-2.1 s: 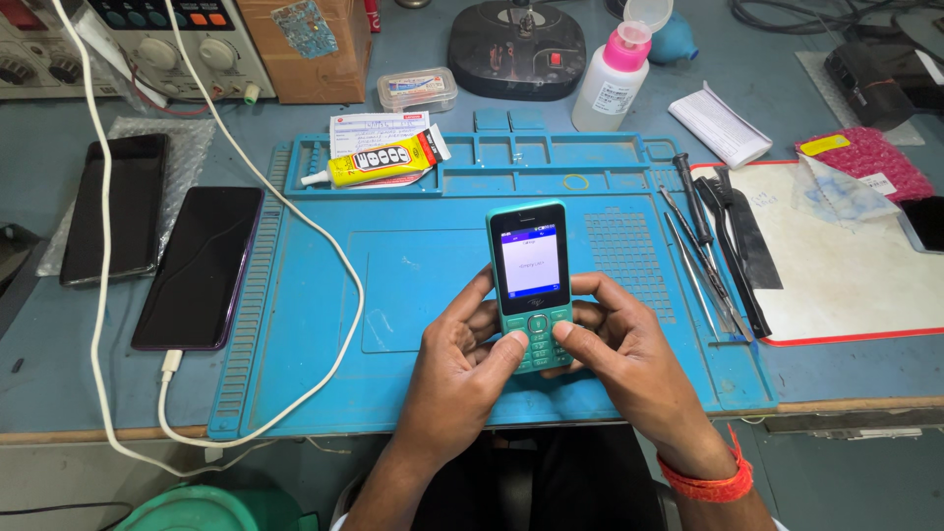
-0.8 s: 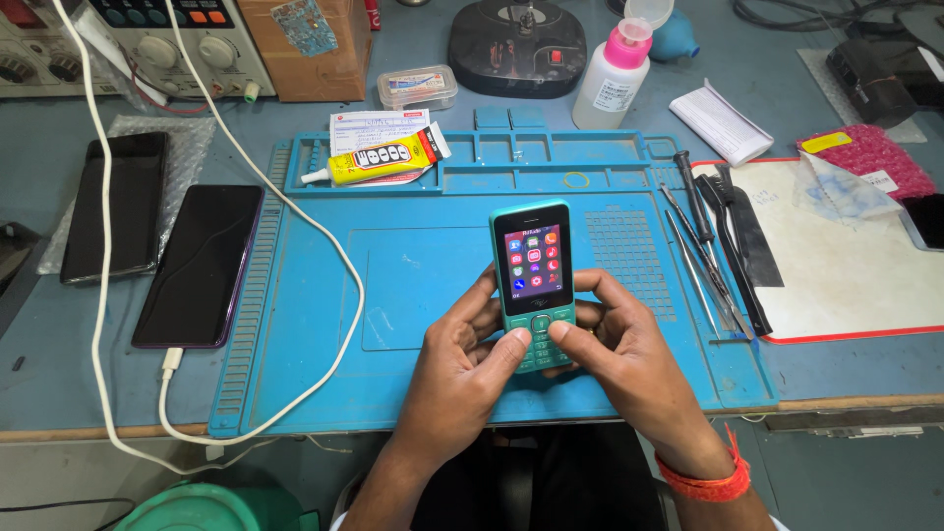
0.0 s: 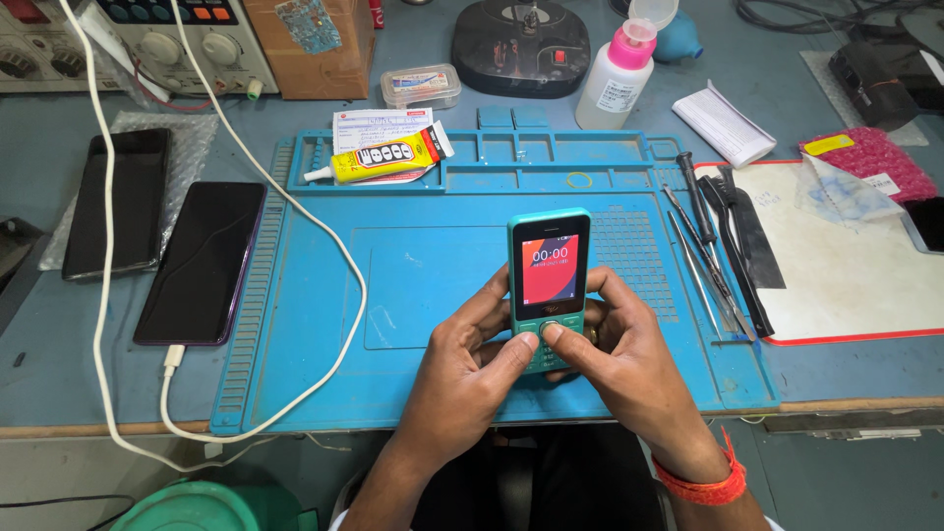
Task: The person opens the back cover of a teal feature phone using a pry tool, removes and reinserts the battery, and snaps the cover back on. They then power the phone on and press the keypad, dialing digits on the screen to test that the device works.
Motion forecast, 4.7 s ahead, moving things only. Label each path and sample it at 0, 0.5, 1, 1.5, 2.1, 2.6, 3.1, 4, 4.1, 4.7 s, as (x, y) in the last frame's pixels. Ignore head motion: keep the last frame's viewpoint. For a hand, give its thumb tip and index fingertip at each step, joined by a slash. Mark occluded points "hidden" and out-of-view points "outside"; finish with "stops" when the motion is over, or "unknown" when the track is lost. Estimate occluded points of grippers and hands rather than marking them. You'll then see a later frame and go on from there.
teal feature phone: (547, 292) (550, 293) (546, 291) (547, 293) (543, 290) (539, 363) (530, 340) (558, 297) stops
left hand: (534, 337)/(523, 255) (533, 339)/(521, 259) (534, 336)/(519, 256) (535, 336)/(519, 256) (534, 333)/(521, 260) (545, 354)/(559, 327) (543, 352)/(539, 314) (547, 333)/(531, 262) stops
right hand: (551, 328)/(555, 297) (550, 330)/(554, 299) (554, 327)/(553, 292) (552, 326)/(550, 291) (563, 322)/(550, 290) (553, 351)/(547, 324) (554, 340)/(553, 315) (554, 334)/(551, 299) stops

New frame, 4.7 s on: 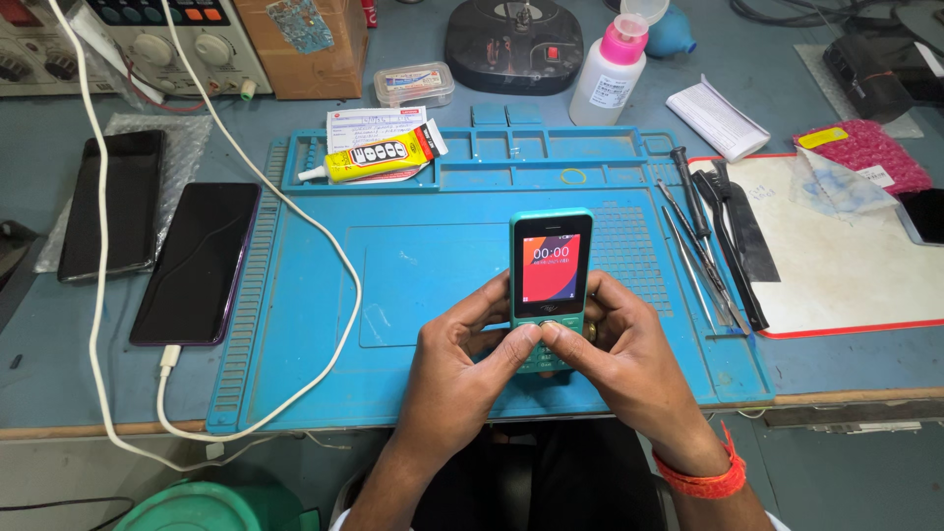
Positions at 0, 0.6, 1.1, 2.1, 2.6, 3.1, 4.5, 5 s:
left hand: (539, 330)/(530, 260) (539, 328)/(527, 263) (533, 324)/(521, 263) (521, 329)/(498, 245) (538, 334)/(510, 249) stops
right hand: (549, 328)/(543, 292) (548, 328)/(544, 295) (561, 320)/(545, 291) (570, 315)/(554, 263) (556, 323)/(550, 284) (564, 324)/(550, 273) (558, 331)/(543, 278) (560, 332)/(544, 276)

